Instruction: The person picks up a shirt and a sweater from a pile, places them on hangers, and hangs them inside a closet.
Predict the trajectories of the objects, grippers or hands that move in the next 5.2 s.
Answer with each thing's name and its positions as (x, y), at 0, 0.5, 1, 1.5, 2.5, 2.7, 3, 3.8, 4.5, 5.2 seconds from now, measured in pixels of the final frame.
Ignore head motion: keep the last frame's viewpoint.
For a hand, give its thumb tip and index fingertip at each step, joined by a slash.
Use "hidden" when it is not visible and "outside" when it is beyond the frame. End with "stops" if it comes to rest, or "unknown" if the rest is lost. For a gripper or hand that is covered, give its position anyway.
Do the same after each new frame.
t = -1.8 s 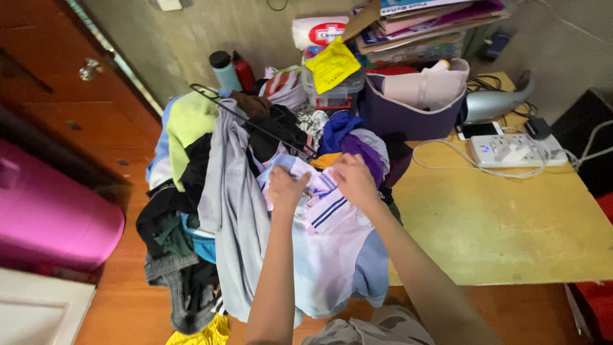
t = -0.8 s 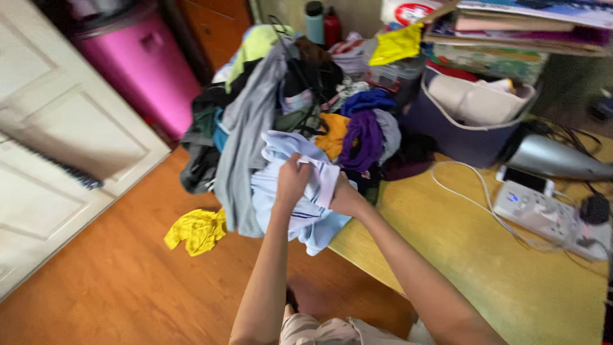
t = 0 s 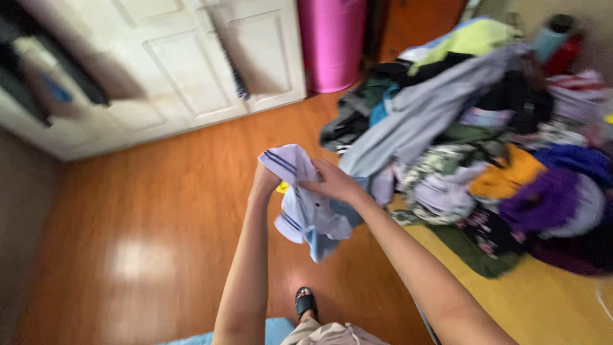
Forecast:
blue and white polo shirt: (308, 203) (246, 189) (242, 201) (266, 195) (280, 175) (277, 199) (273, 207) (265, 194) (270, 199) (282, 184)
left hand: (291, 163)/(289, 158) (236, 160)/(241, 160) (238, 154)/(247, 159) (225, 164)/(228, 161) (259, 164)/(260, 163) (274, 156)/(273, 152) (264, 190)/(254, 179) (260, 183)/(258, 172) (249, 164)/(261, 164) (273, 211)/(273, 198)
right hand: (304, 185)/(307, 169) (260, 143)/(259, 140) (244, 176)/(236, 172) (256, 176)/(249, 174) (296, 151)/(306, 123) (280, 180)/(277, 162) (278, 159)/(271, 159) (267, 168)/(257, 164) (275, 164)/(275, 160) (283, 150)/(272, 154)

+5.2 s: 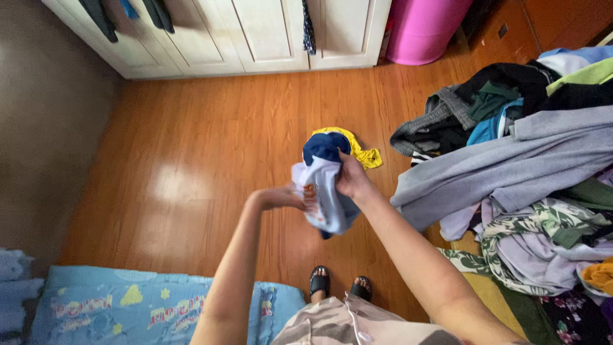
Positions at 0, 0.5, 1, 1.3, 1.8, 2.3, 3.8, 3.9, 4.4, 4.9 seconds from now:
blue and white polo shirt: (324, 184) (326, 178) (326, 183) (303, 190) (329, 187) (319, 201) (297, 185) (291, 195) (318, 186) (323, 190)
left hand: (305, 209)/(309, 192) (302, 157)/(316, 156) (320, 151)/(331, 153) (253, 160)/(246, 163) (316, 160)/(320, 164) (320, 173)/(307, 153) (261, 166)/(262, 168) (222, 157)/(232, 158) (304, 184)/(300, 166) (309, 146)/(315, 145)
right hand: (338, 148)/(324, 148) (348, 153)/(335, 156) (316, 172)/(305, 171) (323, 165)/(316, 165) (337, 154)/(327, 150) (317, 159)/(306, 165) (326, 137)/(315, 147) (317, 158)/(317, 151) (326, 148)/(321, 152) (324, 186)/(332, 151)

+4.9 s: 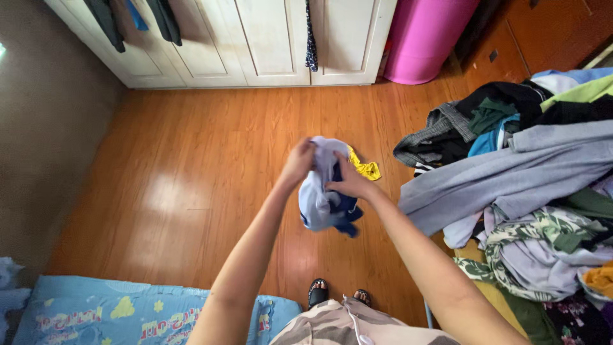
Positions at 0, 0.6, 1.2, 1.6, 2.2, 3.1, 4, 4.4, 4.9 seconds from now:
blue and white polo shirt: (326, 188) (342, 176) (536, 272) outside outside outside outside stops
gray polo shirt: (508, 172) (508, 172) (508, 172) (508, 172) (508, 172) (508, 172) (508, 172) (508, 172) (604, 159)
left hand: (313, 145)/(319, 145) (324, 176)/(321, 163) (557, 262)/(559, 248) outside outside outside outside outside outside
right hand: (327, 184)/(336, 150) (375, 162)/(365, 156) (546, 266)/(544, 250) outside outside outside outside outside outside

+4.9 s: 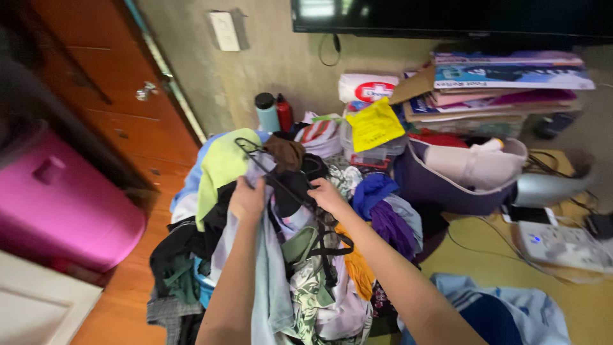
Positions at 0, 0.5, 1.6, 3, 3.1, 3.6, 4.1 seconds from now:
gray polo shirt: (257, 249) (256, 251) (299, 291) outside outside outside outside
black plastic hanger: (285, 184) (292, 190) (330, 233) outside outside outside outside
left hand: (261, 177)/(246, 183) (252, 178)/(247, 171) (307, 239)/(307, 228) outside outside outside outside
right hand: (308, 192)/(311, 183) (307, 197)/(309, 193) (315, 228)/(313, 222) outside outside outside outside

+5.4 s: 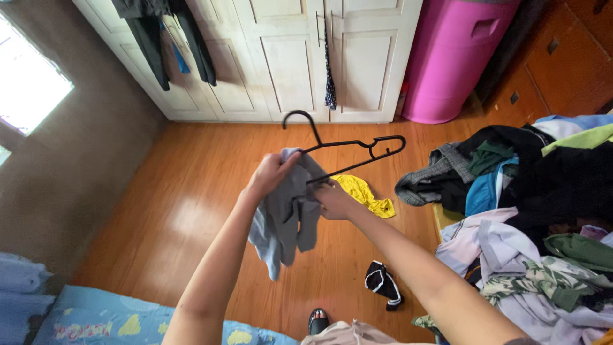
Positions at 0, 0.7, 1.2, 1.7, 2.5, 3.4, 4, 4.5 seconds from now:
gray polo shirt: (285, 209) (280, 209) (286, 211) (283, 219) (315, 223) (330, 209) (339, 204) (334, 207)
black plastic hanger: (321, 156) (263, 161) (276, 162) (253, 171) (289, 176) (313, 164) (317, 163) (350, 161)
left hand: (298, 157)/(284, 173) (243, 171)/(229, 181) (254, 169)/(259, 159) (256, 165)/(245, 177) (300, 180)/(294, 180) (286, 179)/(270, 169) (293, 142)/(291, 143) (277, 160)/(270, 158)
right hand: (320, 207)/(312, 194) (332, 194)/(328, 186) (339, 183)/(344, 180) (333, 201)/(330, 196) (333, 201)/(344, 195) (333, 177)/(332, 174) (339, 174)/(342, 181) (364, 167)/(366, 162)

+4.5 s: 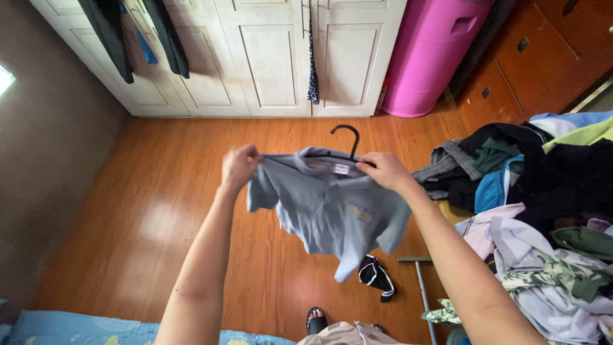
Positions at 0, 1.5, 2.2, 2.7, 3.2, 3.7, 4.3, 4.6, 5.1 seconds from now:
blue and white polo shirt: hidden outside outside outside outside outside (460, 297) (395, 251) (372, 174)
gray polo shirt: (328, 206) (469, 210) (554, 226) (577, 205) stops
black plastic hanger: (350, 161) outside outside outside outside outside hidden hidden hidden
left hand: (265, 160)/(258, 158) (570, 180)/(593, 136) outside outside outside outside (439, 253)/(458, 259) (389, 193)/(405, 197) (355, 156)/(352, 148)
right hand: (357, 165)/(358, 160) (612, 194)/(603, 195) outside outside outside outside (494, 288)/(500, 269) (423, 234)/(439, 215) (400, 147)/(388, 146)

